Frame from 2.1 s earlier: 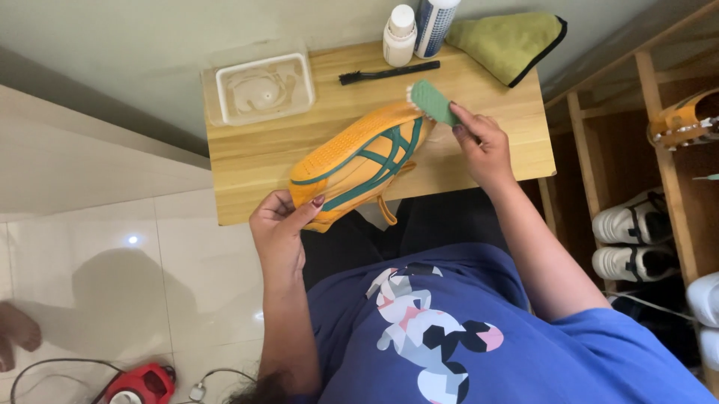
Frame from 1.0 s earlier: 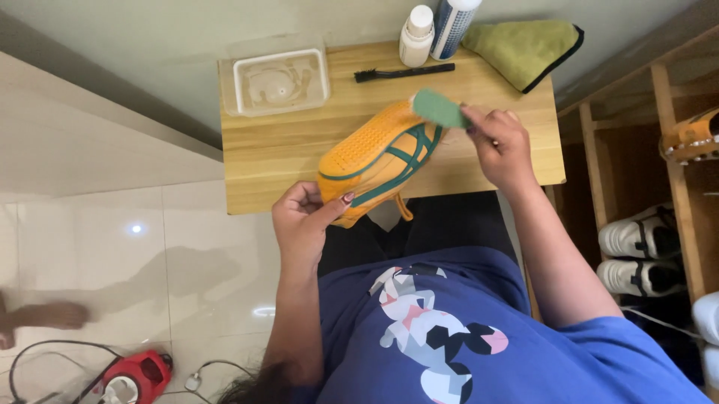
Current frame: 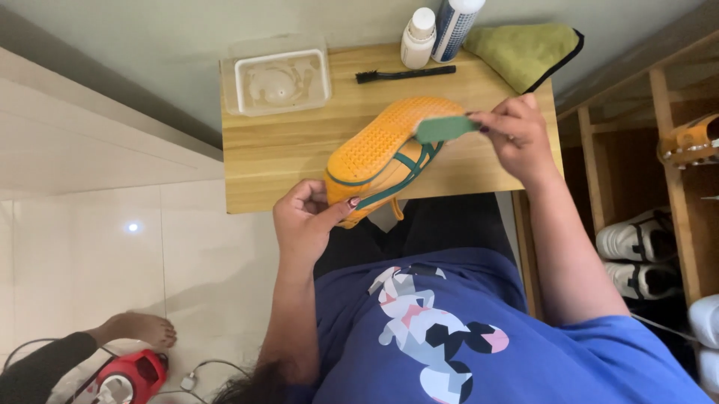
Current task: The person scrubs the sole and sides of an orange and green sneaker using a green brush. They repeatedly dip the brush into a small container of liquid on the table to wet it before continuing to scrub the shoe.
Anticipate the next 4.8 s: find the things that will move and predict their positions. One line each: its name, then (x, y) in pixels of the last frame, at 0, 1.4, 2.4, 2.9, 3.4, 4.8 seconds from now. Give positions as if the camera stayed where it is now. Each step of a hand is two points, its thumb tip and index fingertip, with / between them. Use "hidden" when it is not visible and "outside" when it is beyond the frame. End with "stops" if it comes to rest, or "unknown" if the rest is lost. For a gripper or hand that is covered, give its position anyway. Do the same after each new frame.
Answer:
orange and green sneaker: (388, 155) (399, 154) (405, 148) (406, 152) (404, 151) (411, 151)
green scrubbing brush: (452, 128) (466, 128) (447, 147) (455, 145) (458, 140) (463, 141)
left hand: (357, 204)/(337, 191) (365, 211)/(347, 199) (363, 211)/(356, 204) (359, 214)/(357, 206) (360, 213)/(358, 204) (368, 214)/(364, 205)
right hand: (481, 120)/(473, 118) (491, 119)/(484, 117) (469, 132)/(466, 132) (474, 131)/(471, 130) (476, 124)/(474, 123) (482, 127)/(479, 128)

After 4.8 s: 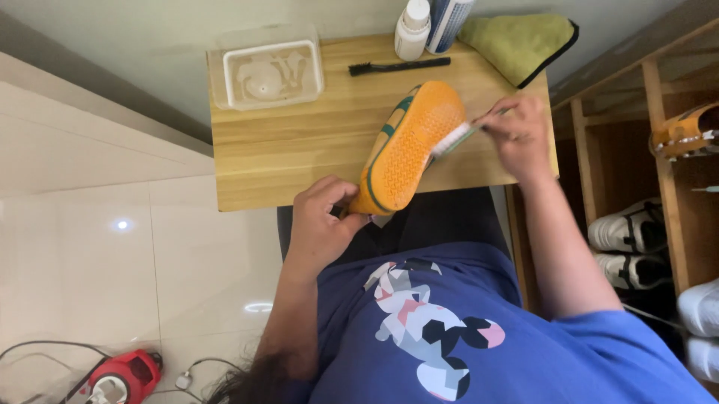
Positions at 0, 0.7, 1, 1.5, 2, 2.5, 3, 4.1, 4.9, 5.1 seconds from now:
green scrubbing brush: (460, 136) (451, 159) (451, 161) (449, 162) (442, 180) (444, 177) (453, 156) (459, 135) (459, 133) (451, 142)
left hand: (365, 212)/(362, 203) (380, 213)/(368, 195) (387, 211)/(372, 198) (390, 212)/(370, 197) (394, 210)/(376, 198) (395, 212)/(375, 197) (385, 217)/(379, 203) (384, 220)/(377, 205) (381, 220)/(376, 206) (376, 217)/(374, 206)
right hand: (479, 121)/(476, 122) (472, 138)/(471, 137) (471, 140)/(467, 138) (470, 143)/(464, 141) (462, 153)/(458, 152) (465, 154)/(461, 151) (479, 144)/(473, 140) (481, 134)/(477, 120) (481, 138)/(482, 122) (471, 141)/(476, 121)

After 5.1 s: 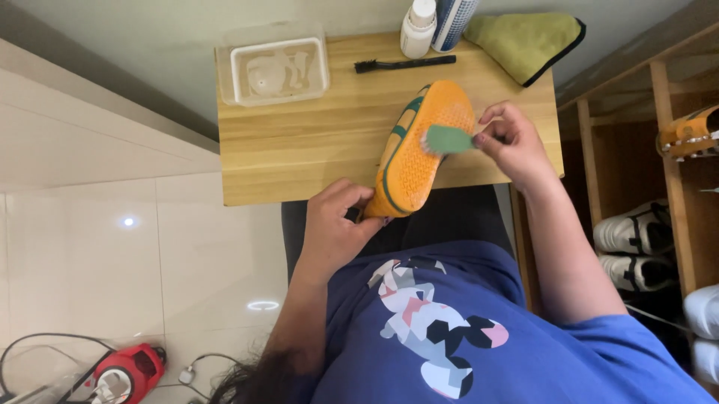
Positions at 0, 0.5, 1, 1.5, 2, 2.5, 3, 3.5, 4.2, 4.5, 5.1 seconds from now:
green scrubbing brush: (455, 140) (440, 157) (461, 127) (446, 155) (446, 156) (454, 132) (442, 142) (453, 131) (451, 151) (451, 142) (441, 169)
right hand: (475, 140)/(480, 119) (461, 151)/(466, 131) (484, 130)/(494, 114) (466, 153)/(474, 129) (470, 150)/(479, 127) (480, 131)/(487, 108) (468, 137)/(480, 109) (478, 128)/(492, 103) (471, 146)/(483, 109) (473, 143)/(482, 113) (453, 155)/(456, 159)

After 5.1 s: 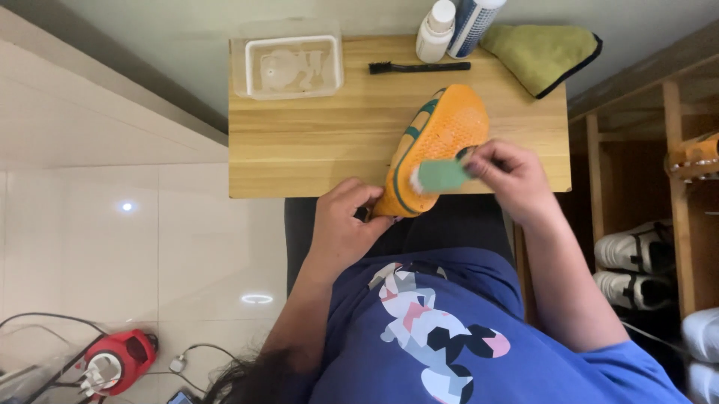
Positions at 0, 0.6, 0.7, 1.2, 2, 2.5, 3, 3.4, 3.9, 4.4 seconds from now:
green scrubbing brush: (449, 174) (449, 166) (446, 167) (476, 155) (512, 130) (513, 126) (516, 131) (533, 113) (521, 109) (482, 128)
left hand: (391, 214)/(386, 195) (392, 212)/(389, 198) (388, 209)/(393, 198) (380, 206)/(399, 199) (380, 205)/(401, 202) (379, 205)/(397, 203) (375, 205)/(398, 202) (380, 205)/(403, 207) (377, 209)/(400, 206) (381, 209)/(393, 197)
right hand: (462, 160)/(464, 164) (462, 148)/(469, 150) (460, 152)/(466, 154) (498, 142)/(505, 144) (528, 123)/(539, 130) (530, 120)/(537, 126) (532, 125)/(542, 130) (549, 111)/(560, 126) (537, 109)/(546, 117) (498, 126)/(504, 129)

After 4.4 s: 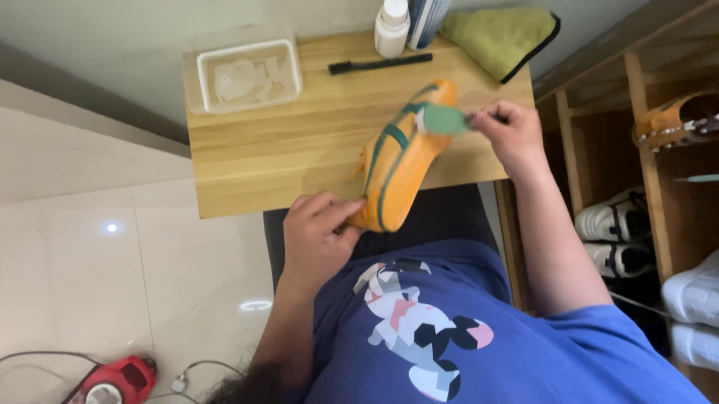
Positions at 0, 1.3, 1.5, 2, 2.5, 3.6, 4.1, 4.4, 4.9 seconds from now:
orange and green sneaker: (402, 156) (391, 137) stops
green scrubbing brush: (449, 120) (384, 164) (373, 170) (377, 167) (398, 166) (412, 143) (422, 134) (433, 120) (425, 133)
left hand: (353, 217)/(362, 205) (354, 188)/(343, 189) (357, 192)/(347, 190) (358, 194)/(349, 192) (367, 191)/(355, 193) stops
right hand: (465, 116)/(471, 119) (416, 184)/(409, 164) (405, 189)/(398, 171) (413, 183)/(400, 167) (432, 192)/(427, 188) (439, 164)/(432, 153) (448, 156)/(443, 145) (460, 143)/(453, 137) (452, 157)/(444, 151)

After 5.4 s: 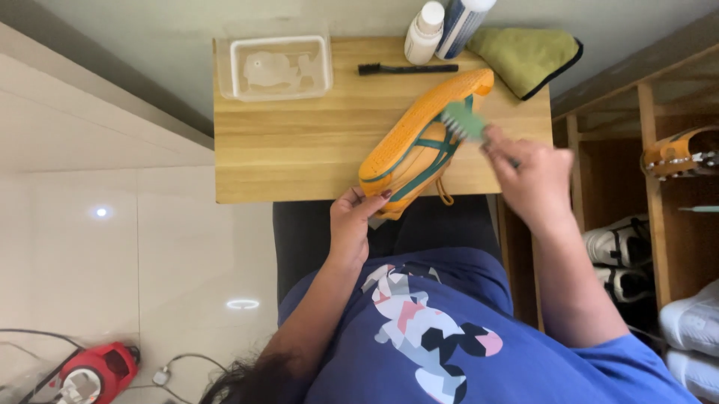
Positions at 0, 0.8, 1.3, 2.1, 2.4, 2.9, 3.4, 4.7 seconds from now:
orange and green sneaker: (424, 141) (398, 146) (391, 129) (394, 138) (397, 145) (403, 150) (404, 152) (391, 160)
green scrubbing brush: (469, 126) (468, 106) (457, 94) (456, 92) (463, 111) (459, 132) (463, 135) (306, 80)
left hand: (395, 193)/(381, 189) (346, 188)/(342, 181) (341, 198)/(333, 184) (405, 156)/(412, 181) (376, 141)/(388, 159) (368, 149)/(396, 155) (384, 151)/(403, 162) (391, 182)/(406, 187)
right hand: (489, 153)/(486, 145) (482, 129)/(482, 115) (467, 116)/(470, 99) (465, 116)/(469, 98) (478, 132)/(480, 116) (471, 157)/(471, 141) (479, 158)/(479, 144) (324, 79)/(329, 95)

